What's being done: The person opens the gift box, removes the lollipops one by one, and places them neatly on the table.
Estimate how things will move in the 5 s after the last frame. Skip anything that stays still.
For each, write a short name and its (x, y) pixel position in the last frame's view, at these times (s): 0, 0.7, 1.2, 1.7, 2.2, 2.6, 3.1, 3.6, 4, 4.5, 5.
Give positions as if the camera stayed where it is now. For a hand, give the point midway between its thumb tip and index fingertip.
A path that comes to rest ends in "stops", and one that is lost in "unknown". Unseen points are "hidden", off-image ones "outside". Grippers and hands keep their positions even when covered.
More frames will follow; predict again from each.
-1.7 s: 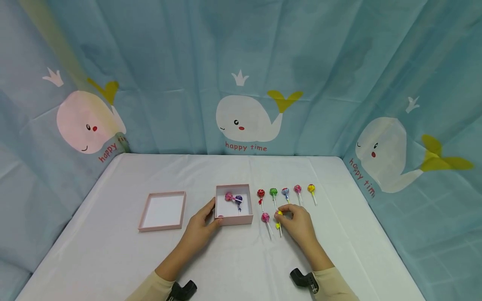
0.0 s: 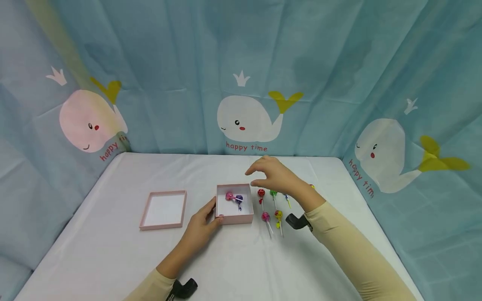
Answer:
pink lollipop: (221, 216) (221, 216) hidden hidden hidden hidden (224, 204) (232, 193) (243, 188) (262, 184) (280, 187)
right hand: (243, 182) (224, 205) (220, 218) (218, 219) (217, 220) (217, 220) (218, 206) (225, 194) (237, 188) (257, 184) (276, 188)

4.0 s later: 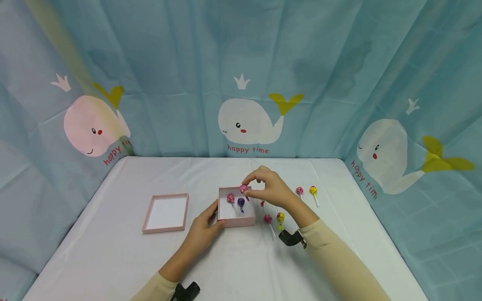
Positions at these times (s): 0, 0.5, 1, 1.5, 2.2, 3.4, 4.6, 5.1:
pink lollipop: (244, 190) (263, 185) (281, 189) (293, 203) (295, 212) (295, 217) stops
right hand: (238, 191) (258, 186) (277, 190) (289, 203) (292, 212) (290, 216) (287, 207) (269, 188)

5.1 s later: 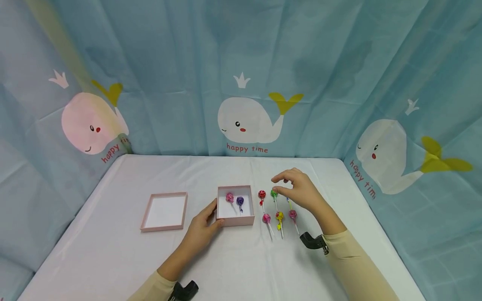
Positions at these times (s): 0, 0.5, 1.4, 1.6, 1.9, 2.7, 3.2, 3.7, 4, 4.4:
right hand: (268, 187) (239, 179) (223, 197) (222, 201) (221, 205) (223, 201) (222, 203) (219, 203) (217, 202) (219, 196)

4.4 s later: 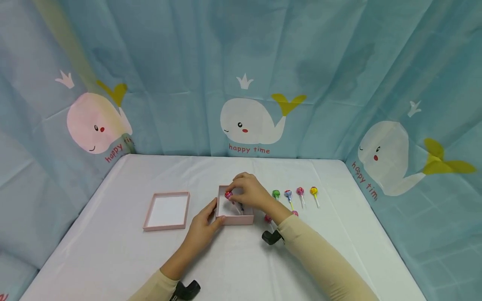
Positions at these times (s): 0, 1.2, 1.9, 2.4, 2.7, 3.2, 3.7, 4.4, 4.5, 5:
pink lollipop: (229, 196) (267, 184) (300, 193) (307, 202) (307, 205) (306, 211) stops
right hand: (221, 196) (261, 185) (295, 192) (304, 201) (304, 205) (302, 209) (301, 213) stops

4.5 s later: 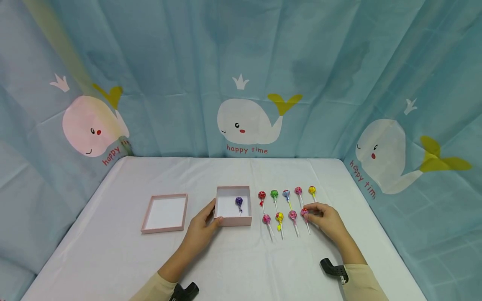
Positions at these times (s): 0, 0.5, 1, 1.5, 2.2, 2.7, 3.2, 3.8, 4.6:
right hand: (301, 214) (302, 213) (302, 211) (304, 199) (275, 179) (251, 175) (235, 186) (232, 200) (230, 205)

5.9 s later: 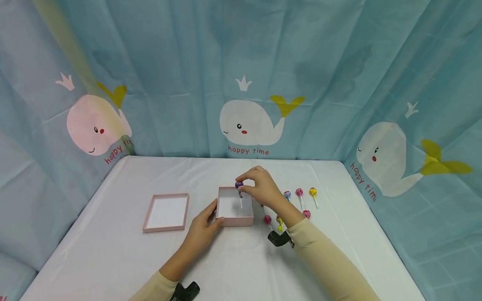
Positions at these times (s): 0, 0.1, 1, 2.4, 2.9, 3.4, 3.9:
purple lollipop: (239, 186) (242, 185) (282, 178) (324, 201) (324, 208) (321, 214) (321, 214)
right hand: (232, 186) (235, 184) (278, 178) (321, 200) (319, 207) (317, 212) (317, 212)

